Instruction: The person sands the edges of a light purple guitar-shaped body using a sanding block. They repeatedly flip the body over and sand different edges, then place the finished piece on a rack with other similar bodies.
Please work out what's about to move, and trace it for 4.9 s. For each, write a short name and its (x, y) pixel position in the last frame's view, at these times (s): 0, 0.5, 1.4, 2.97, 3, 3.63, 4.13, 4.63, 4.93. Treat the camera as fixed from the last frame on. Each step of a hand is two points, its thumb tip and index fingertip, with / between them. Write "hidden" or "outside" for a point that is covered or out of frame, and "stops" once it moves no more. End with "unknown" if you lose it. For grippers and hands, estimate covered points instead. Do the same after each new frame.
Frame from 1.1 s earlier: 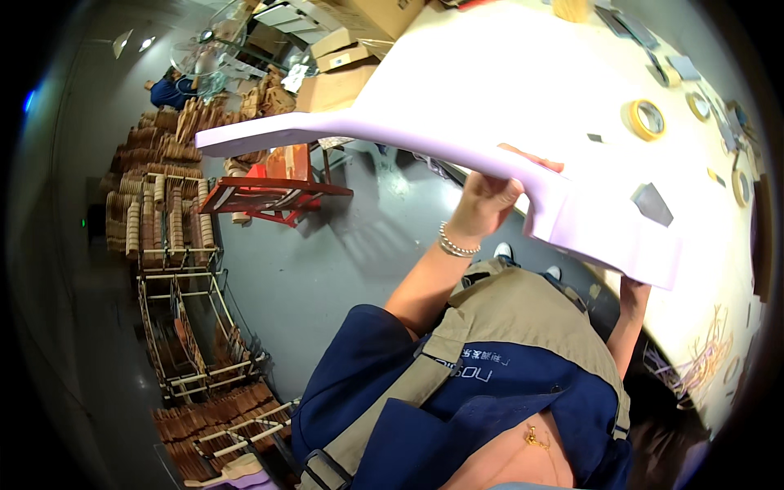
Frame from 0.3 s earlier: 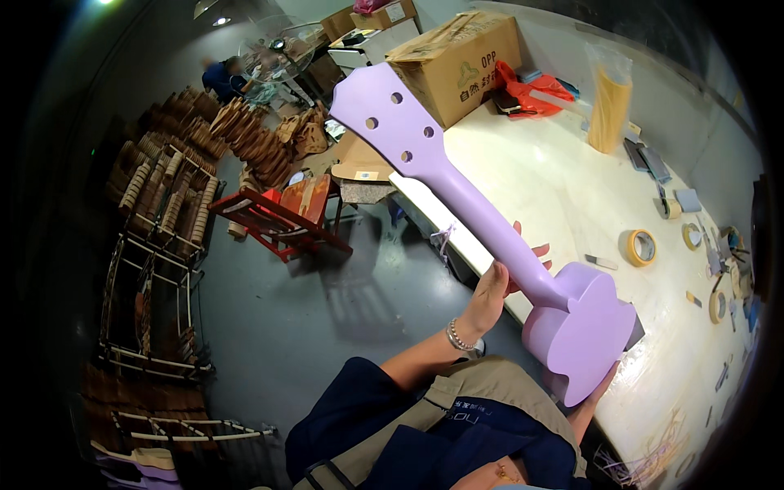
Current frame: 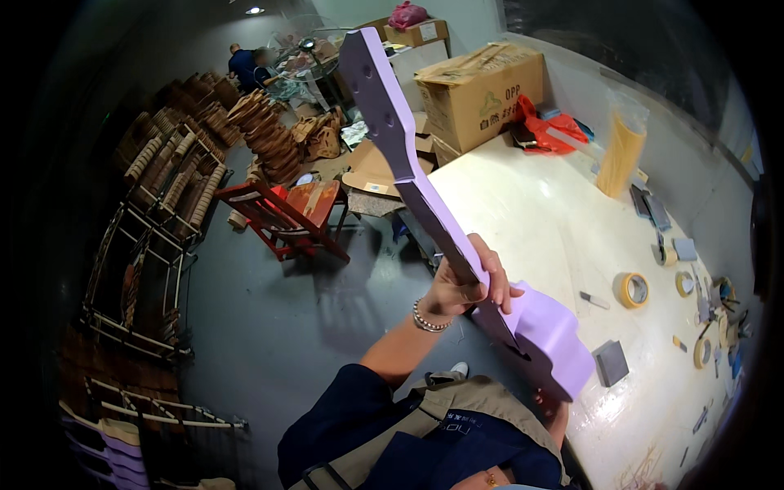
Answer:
light purple ukulele body with neck: (500, 306) (413, 267) (570, 269) (591, 276) (593, 276) (607, 298) (615, 315) (624, 305) (607, 302)
long strip of purple-painted masking tape: hidden hidden hidden (609, 215) (609, 220) (511, 316) (475, 247) (327, 251) (394, 295)
left hand: (484, 288)/(495, 263) (436, 272)/(429, 262) (588, 263)/(591, 223) (608, 213)/(599, 205) (606, 219)/(597, 211) (431, 311)/(430, 313) (338, 197)/(346, 197) (254, 212)/(252, 211) (398, 283)/(397, 283)
right hand: (583, 370)/(549, 362) (568, 354)/(532, 353) (534, 288)/(563, 238) (596, 277)/(596, 243) (603, 277)/(600, 242) (642, 243)/(652, 225) (646, 311)/(643, 269) (641, 317)/(668, 270) (619, 281)/(664, 260)

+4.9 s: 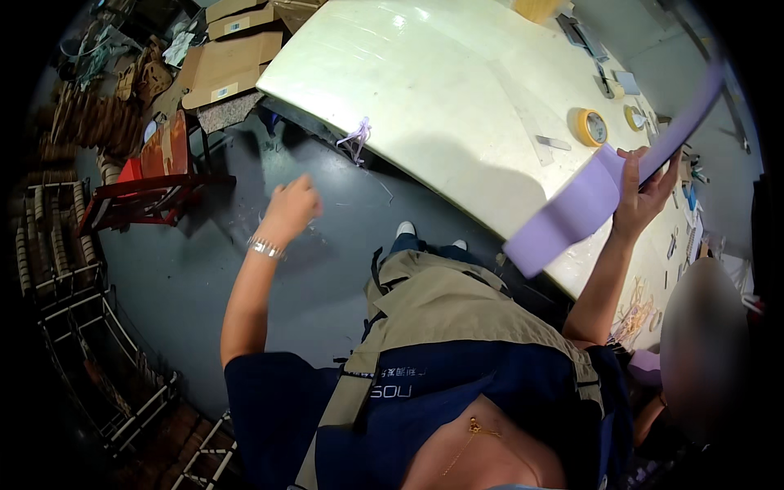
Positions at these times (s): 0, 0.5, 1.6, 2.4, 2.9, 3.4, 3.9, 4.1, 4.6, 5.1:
light purple ukulele body with neck: (609, 178) (539, 217) (528, 212) (532, 208) stops
long strip of purple-painted masking tape: (314, 223) (356, 135) hidden hidden hidden hidden hidden hidden hidden hidden
small metal scraper blade: (552, 143) (552, 143) (551, 147) (545, 201) (548, 204) (546, 200) (568, 208) (570, 214) (567, 154) (525, 163)
left hand: (309, 204)/(308, 207) (351, 110)/(345, 101) (534, 195)/(517, 169) (523, 156)/(522, 170) (525, 157)/(523, 170) (525, 156)/(524, 167) (497, 144)/(519, 160) (512, 152)/(513, 161) (515, 156)/(507, 155) (548, 196)/(520, 171)
right hand: (624, 157)/(670, 140) (527, 206)/(525, 171) (538, 160)/(542, 155) (563, 202)/(553, 196) (564, 204)/(556, 196) (565, 200)/(557, 195) (553, 215)/(548, 212) (556, 215)/(549, 209) (562, 158)/(555, 160) (538, 165)/(528, 157)

